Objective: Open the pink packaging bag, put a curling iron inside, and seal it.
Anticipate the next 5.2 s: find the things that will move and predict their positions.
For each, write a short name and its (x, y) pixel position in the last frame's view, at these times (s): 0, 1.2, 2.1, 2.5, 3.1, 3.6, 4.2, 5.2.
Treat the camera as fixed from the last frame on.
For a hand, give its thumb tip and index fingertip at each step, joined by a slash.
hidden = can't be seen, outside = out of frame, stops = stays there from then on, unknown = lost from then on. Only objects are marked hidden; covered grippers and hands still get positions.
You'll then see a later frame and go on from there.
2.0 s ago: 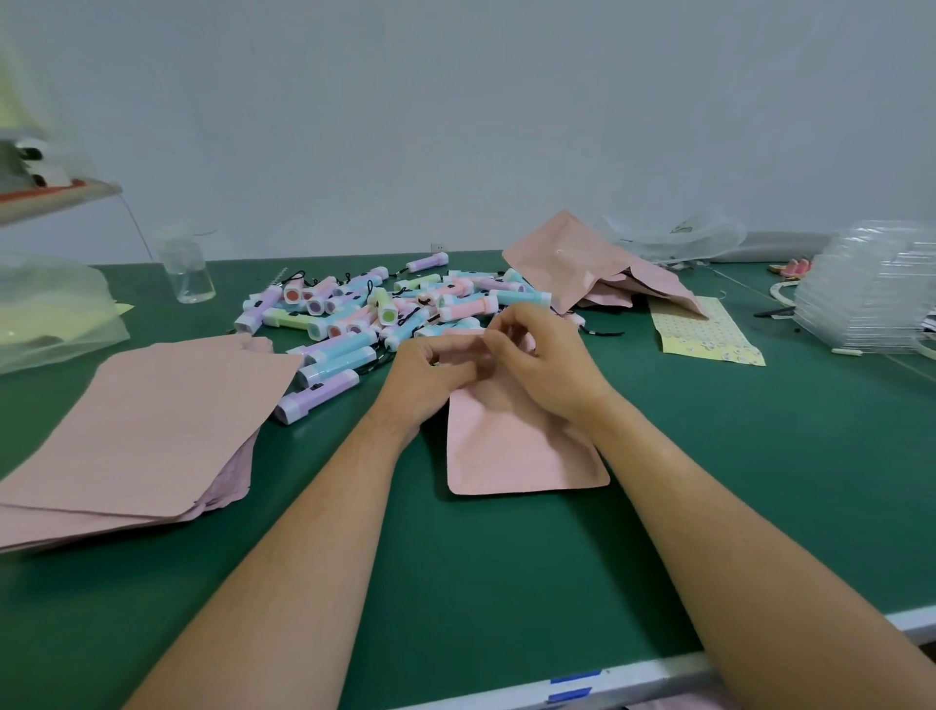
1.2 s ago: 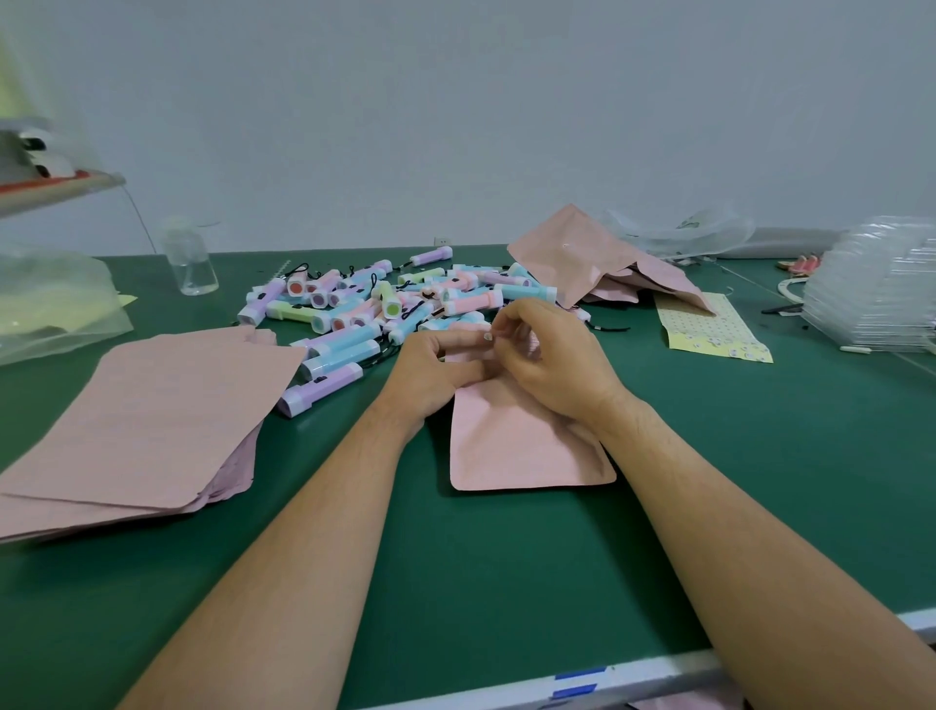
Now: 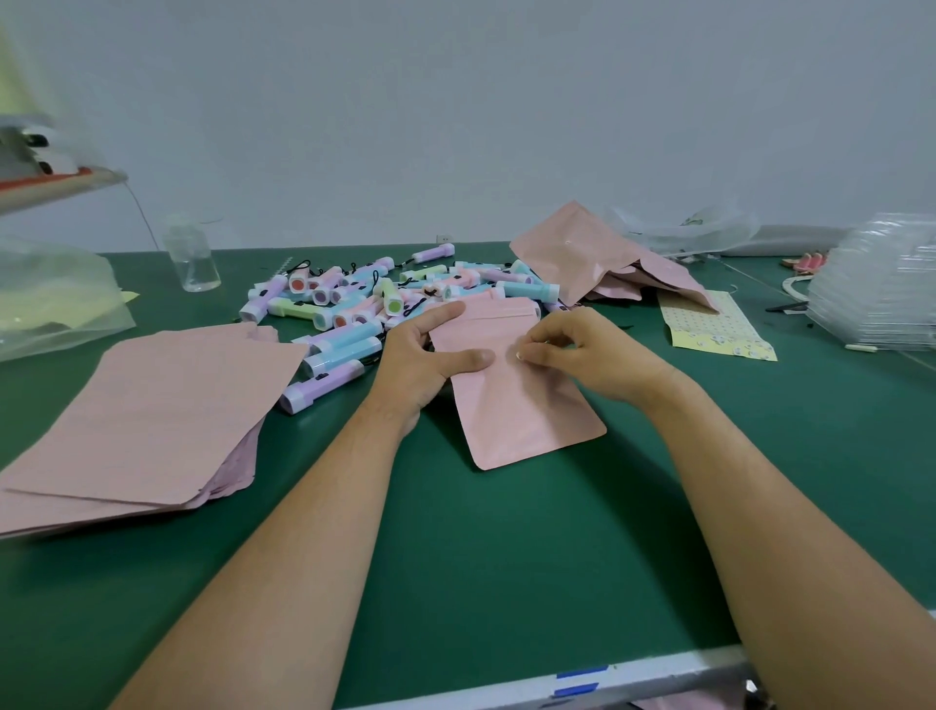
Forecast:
pink packaging bag: (512, 384) (512, 370) (492, 279) (489, 274) (538, 290) (479, 270) (466, 260) (646, 231)
left hand: (496, 357)/(465, 307) (494, 344)/(465, 292) (455, 294)/(413, 292) (504, 337)/(500, 330) (527, 376)/(513, 361) (496, 318)/(486, 328) (481, 294)/(479, 305) (475, 325)/(487, 320)
right hand: (523, 353)/(520, 363) (524, 352)/(543, 346) (531, 323)/(534, 333) (526, 322)/(528, 336) (562, 273)/(551, 284) (524, 336)/(516, 334) (492, 311)/(485, 311) (628, 250)/(627, 244)

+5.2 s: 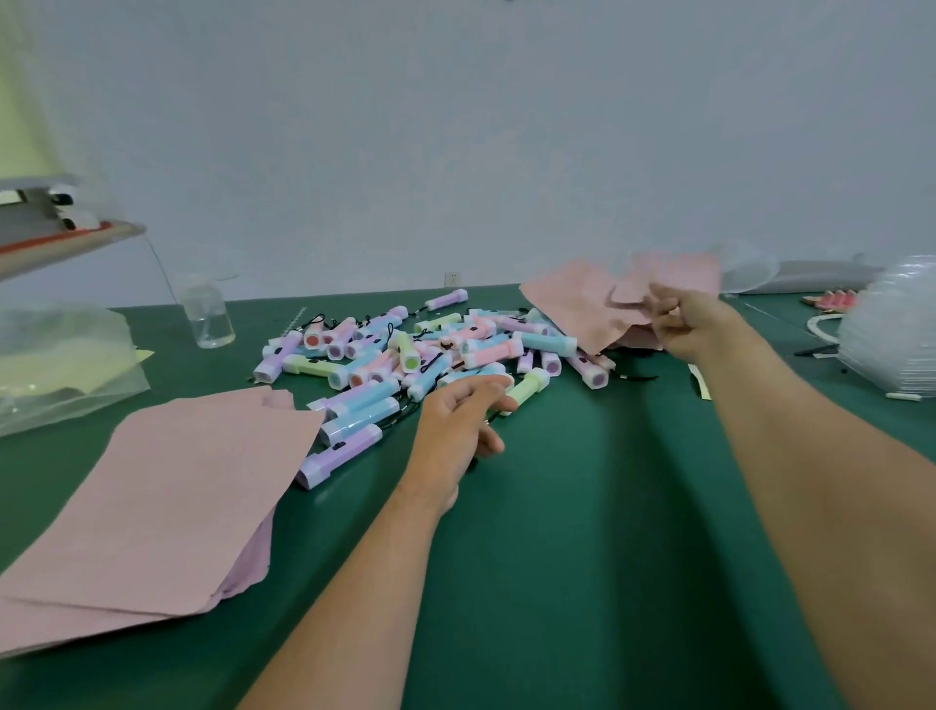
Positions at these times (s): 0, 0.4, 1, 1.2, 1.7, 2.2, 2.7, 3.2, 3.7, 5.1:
pink packaging bag: (670, 281) (690, 315) stops
pink packaging bag: (168, 498) (168, 498) (168, 498) (168, 498) (176, 492) (460, 324) (452, 364) (552, 368) (553, 351) (482, 353)
left hand: (499, 387)/(511, 381) (497, 385)/(510, 380) (400, 364)/(373, 323) (363, 443)/(283, 364) (322, 407)/(319, 395) (375, 312)/(394, 315) (378, 350)/(346, 345) (530, 377)/(536, 386) (500, 380)/(517, 376) (429, 395)/(452, 384)
right hand: (651, 300)/(650, 294) (618, 326)/(614, 325) (538, 416)/(505, 373) (534, 413)/(511, 363) (537, 412)/(515, 363) (561, 334)/(515, 372) (507, 383)/(507, 402) (519, 350)/(536, 382) (502, 370)/(552, 392) (535, 387)/(540, 406)

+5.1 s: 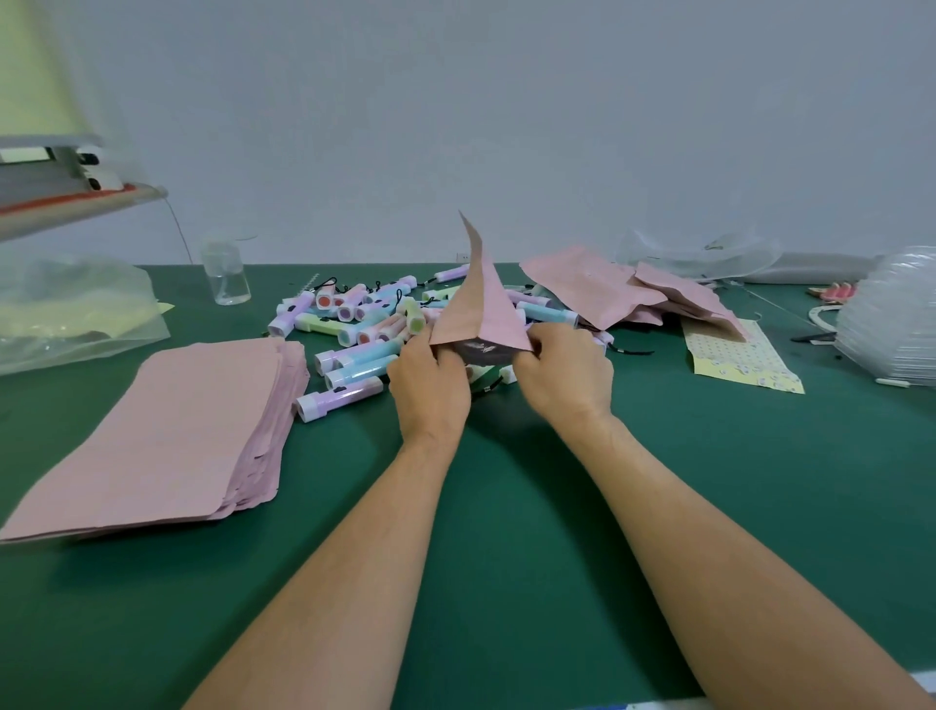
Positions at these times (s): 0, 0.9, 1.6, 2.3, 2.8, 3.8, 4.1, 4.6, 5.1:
pink packaging bag: (481, 305) (470, 307) (484, 301) (492, 294) (509, 270) (488, 290) (492, 284) (479, 288) (487, 275)
left hand: (431, 351)/(454, 342) (428, 354)/(446, 336) (469, 334)/(461, 315) (478, 364)/(491, 371) (487, 350)/(437, 291) (450, 350)/(445, 279) (472, 357)/(473, 284) (460, 357)/(456, 295) (464, 319)/(454, 294)
right hand: (532, 349)/(535, 366) (523, 334)/(519, 346) (515, 357)/(502, 374) (506, 337)/(517, 365) (532, 340)/(533, 359) (537, 341)/(533, 348) (520, 339)/(527, 310) (526, 340)/(521, 318) (529, 326)/(527, 336)

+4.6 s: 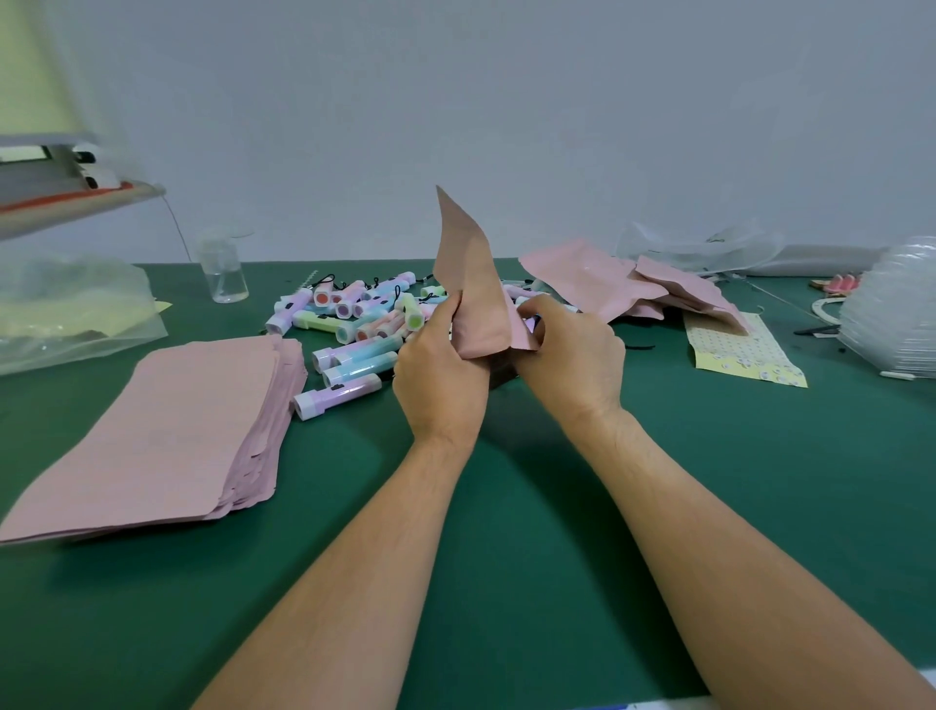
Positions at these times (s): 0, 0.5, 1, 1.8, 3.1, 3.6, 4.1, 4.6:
pink packaging bag: (475, 284) (483, 270) (485, 290) (423, 286) (466, 295) (460, 297) (455, 298) (446, 304)
pale green curling iron: hidden (510, 371) (510, 371) (519, 372) (565, 325) (557, 295) (536, 302) (489, 321)
left hand: (458, 354)/(453, 291) (461, 316)/(451, 290) (458, 345)/(464, 310) (424, 327)/(433, 325) (434, 328)/(428, 305) (432, 319)/(425, 300) (430, 318)/(422, 305) (432, 329)/(429, 314)
right hand: (524, 336)/(519, 314) (527, 321)/(525, 332) (534, 347)/(524, 315) (526, 370)/(522, 358) (561, 288)/(528, 311) (535, 271)/(539, 297) (525, 289)/(516, 314) (469, 316)/(478, 308)

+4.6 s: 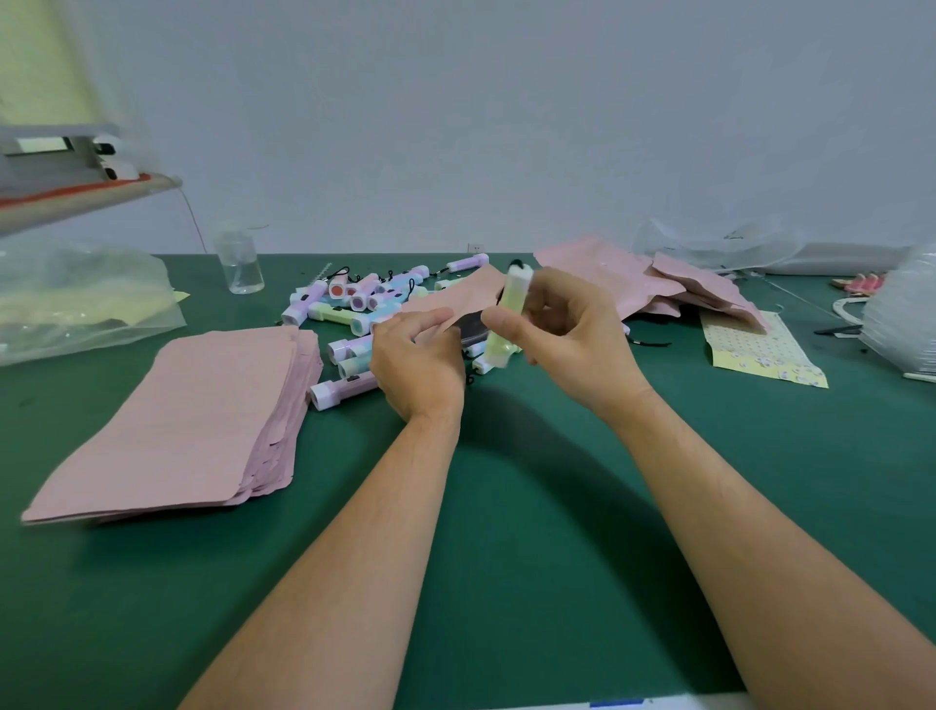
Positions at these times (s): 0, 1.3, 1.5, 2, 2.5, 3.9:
pink packaging bag: (462, 297) (447, 309) (455, 296) (474, 286) (499, 302) (501, 301)
left hand: (448, 322)/(445, 307) (479, 296)/(487, 336) (492, 301)/(506, 320) (510, 307)/(522, 296) (491, 305)/(511, 317) (503, 310)/(523, 316)
right hand: (488, 310)/(497, 301) (504, 316)/(520, 306) (515, 321)/(525, 332) (525, 330)/(524, 343) (566, 325)/(533, 279) (522, 356)/(509, 255)

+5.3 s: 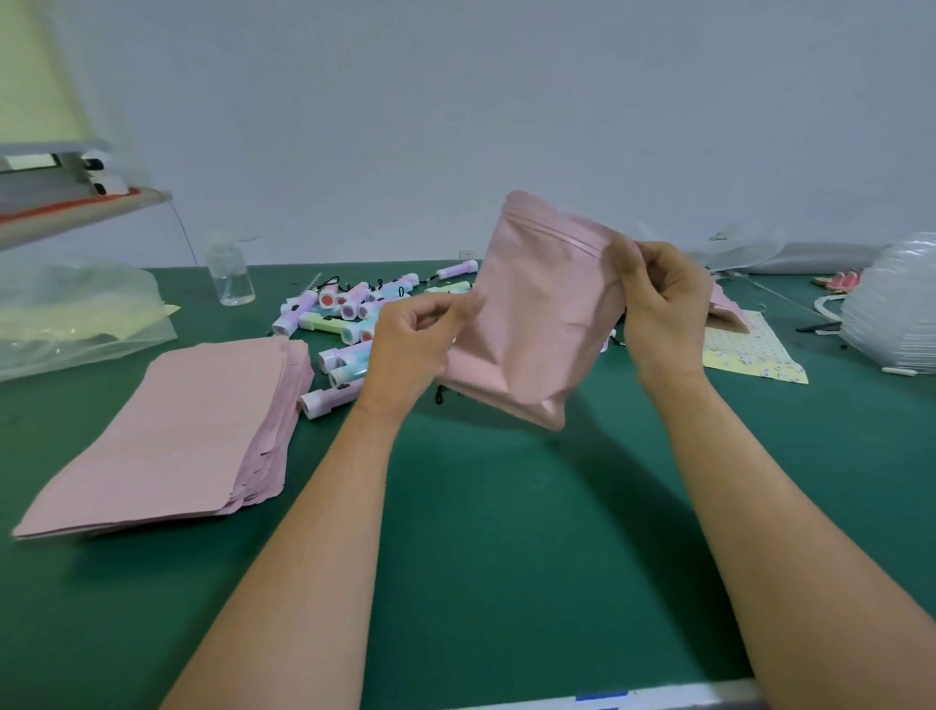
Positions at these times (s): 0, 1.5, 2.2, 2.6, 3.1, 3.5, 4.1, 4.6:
pink packaging bag: (538, 310) (494, 432) (492, 446) (493, 436) (502, 437) (503, 444) (523, 436) (525, 436)
left hand: (479, 294)/(481, 311) (471, 341)/(476, 360) (499, 357)/(477, 324) (488, 355)/(474, 314) (496, 356)/(485, 332) (502, 364)/(486, 331) (492, 361)/(487, 351) (492, 364)/(489, 353)
right hand: (620, 241)/(609, 264) (519, 355)/(524, 365) (502, 367)/(515, 330) (517, 349)/(524, 348) (534, 368)/(542, 334) (528, 367)/(538, 333) (605, 315)/(604, 331) (745, 369)/(743, 364)

